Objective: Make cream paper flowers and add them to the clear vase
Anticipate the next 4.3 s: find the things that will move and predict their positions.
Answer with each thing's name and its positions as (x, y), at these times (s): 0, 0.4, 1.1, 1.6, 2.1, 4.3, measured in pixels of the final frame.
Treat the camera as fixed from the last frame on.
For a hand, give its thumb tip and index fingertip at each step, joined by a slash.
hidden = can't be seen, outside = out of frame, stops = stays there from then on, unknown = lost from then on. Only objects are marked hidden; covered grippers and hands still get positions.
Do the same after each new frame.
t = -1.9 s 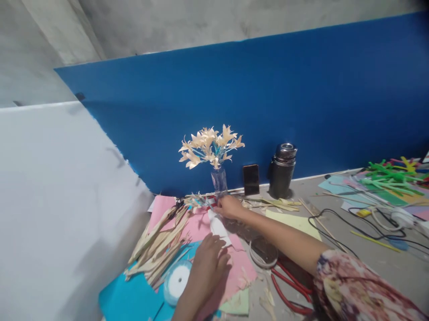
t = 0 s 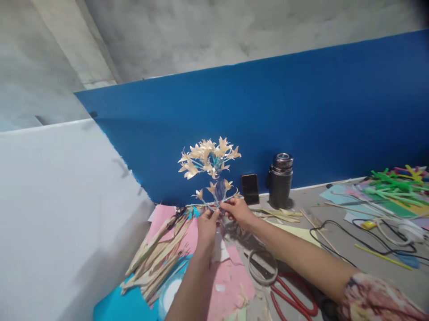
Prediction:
small cream flower sprig with pale blue branching stem: (216, 196) (214, 189) (212, 188) (211, 187) (212, 186) (215, 186)
left hand: (221, 208)/(220, 213) (217, 201)/(217, 202) (216, 199)/(215, 204) (215, 196)/(214, 201) (216, 198)/(217, 204) (216, 192)/(215, 195)
right hand: (219, 204)/(221, 206) (219, 197)/(220, 199) (217, 201)/(219, 201) (219, 212)/(223, 215) (227, 219)/(230, 222) (256, 253)/(256, 258)

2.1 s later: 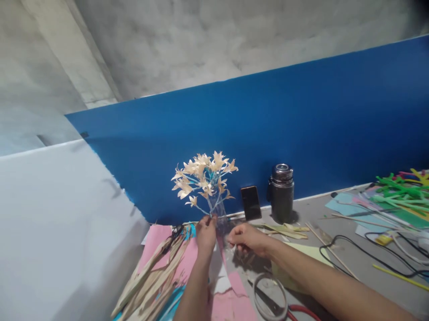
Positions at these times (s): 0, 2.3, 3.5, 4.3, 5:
left hand: (215, 216)/(216, 222) (214, 210)/(213, 212) (216, 212)/(213, 213) (388, 320)/(345, 264) (241, 281)/(237, 266)
right hand: (227, 241)/(231, 244) (261, 283)/(262, 289) (262, 288)/(265, 292) (272, 231)/(271, 263) (276, 232)/(279, 241)

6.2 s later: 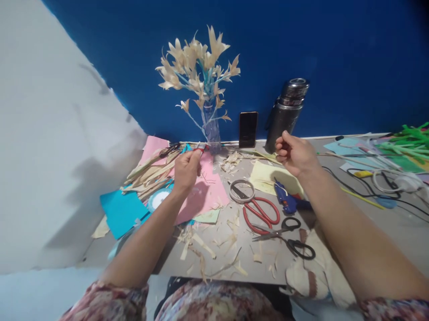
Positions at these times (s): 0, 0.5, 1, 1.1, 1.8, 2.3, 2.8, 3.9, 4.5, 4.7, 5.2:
left hand: (200, 151)/(198, 167) (213, 180)/(215, 178) (207, 161)/(205, 162) (210, 164)/(209, 165) (212, 178)/(218, 174) (224, 180)/(224, 189) (231, 188)/(231, 196) (220, 177)/(221, 177) (216, 182)/(220, 180) (223, 188)/(229, 185) (224, 186)/(229, 187)
right hand: (283, 129)/(281, 141) (279, 132)/(285, 152) (244, 155)/(237, 165) (230, 171)/(226, 181) (223, 192)/(230, 201) (236, 165)/(232, 161) (225, 178)/(235, 185) (223, 179)/(226, 187) stops

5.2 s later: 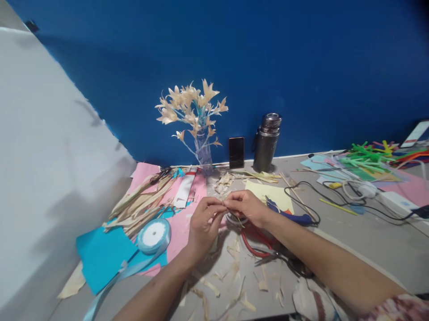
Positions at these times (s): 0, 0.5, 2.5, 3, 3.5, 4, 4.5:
left hand: (223, 210)/(229, 210) (220, 204)/(214, 200) unknown

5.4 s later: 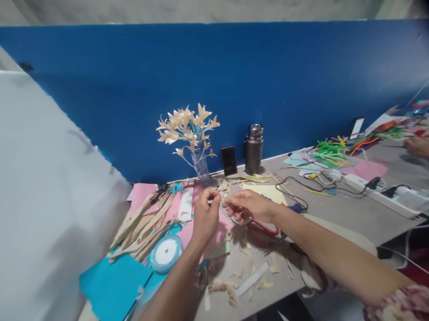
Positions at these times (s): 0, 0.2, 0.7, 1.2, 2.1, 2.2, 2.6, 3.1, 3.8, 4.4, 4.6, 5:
left hand: (219, 196)/(221, 201) (225, 199)/(226, 203) (230, 201)/(230, 205) (221, 199)/(219, 199) (234, 208)/(235, 210) (226, 205)/(229, 203) (236, 207)/(238, 210) (239, 210)/(237, 210) (239, 211)/(233, 207) (238, 210)/(233, 210) stops
right hand: (226, 199)/(225, 209) (226, 203)/(230, 209) (237, 207)/(233, 208) (240, 203)/(240, 207) (243, 202)/(245, 208) (244, 200)/(245, 206) (244, 204)/(241, 207) (243, 205)/(240, 209) (241, 209)/(236, 213) (241, 212)/(232, 208) (237, 214)/(239, 223) (237, 213)/(239, 222)

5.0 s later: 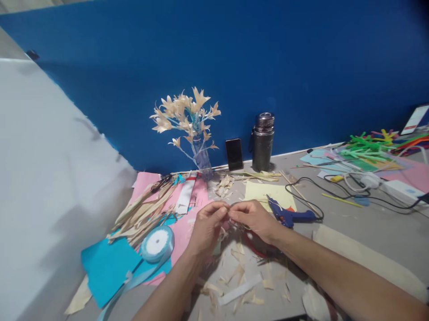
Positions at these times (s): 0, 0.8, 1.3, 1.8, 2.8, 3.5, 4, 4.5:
left hand: (229, 211)/(227, 209) (228, 208)/(226, 210) (231, 210)/(230, 212) (234, 213)/(236, 219) (226, 204)/(232, 200) (226, 206)/(222, 211) (227, 209)/(222, 215) (228, 209)/(223, 216)
right hand: (227, 213)/(230, 224) (228, 219)/(226, 221) (230, 215)/(229, 219) (235, 208)/(233, 211) (229, 208)/(230, 214) (227, 216)/(229, 220) (227, 217)/(231, 224) (225, 220)/(230, 225)

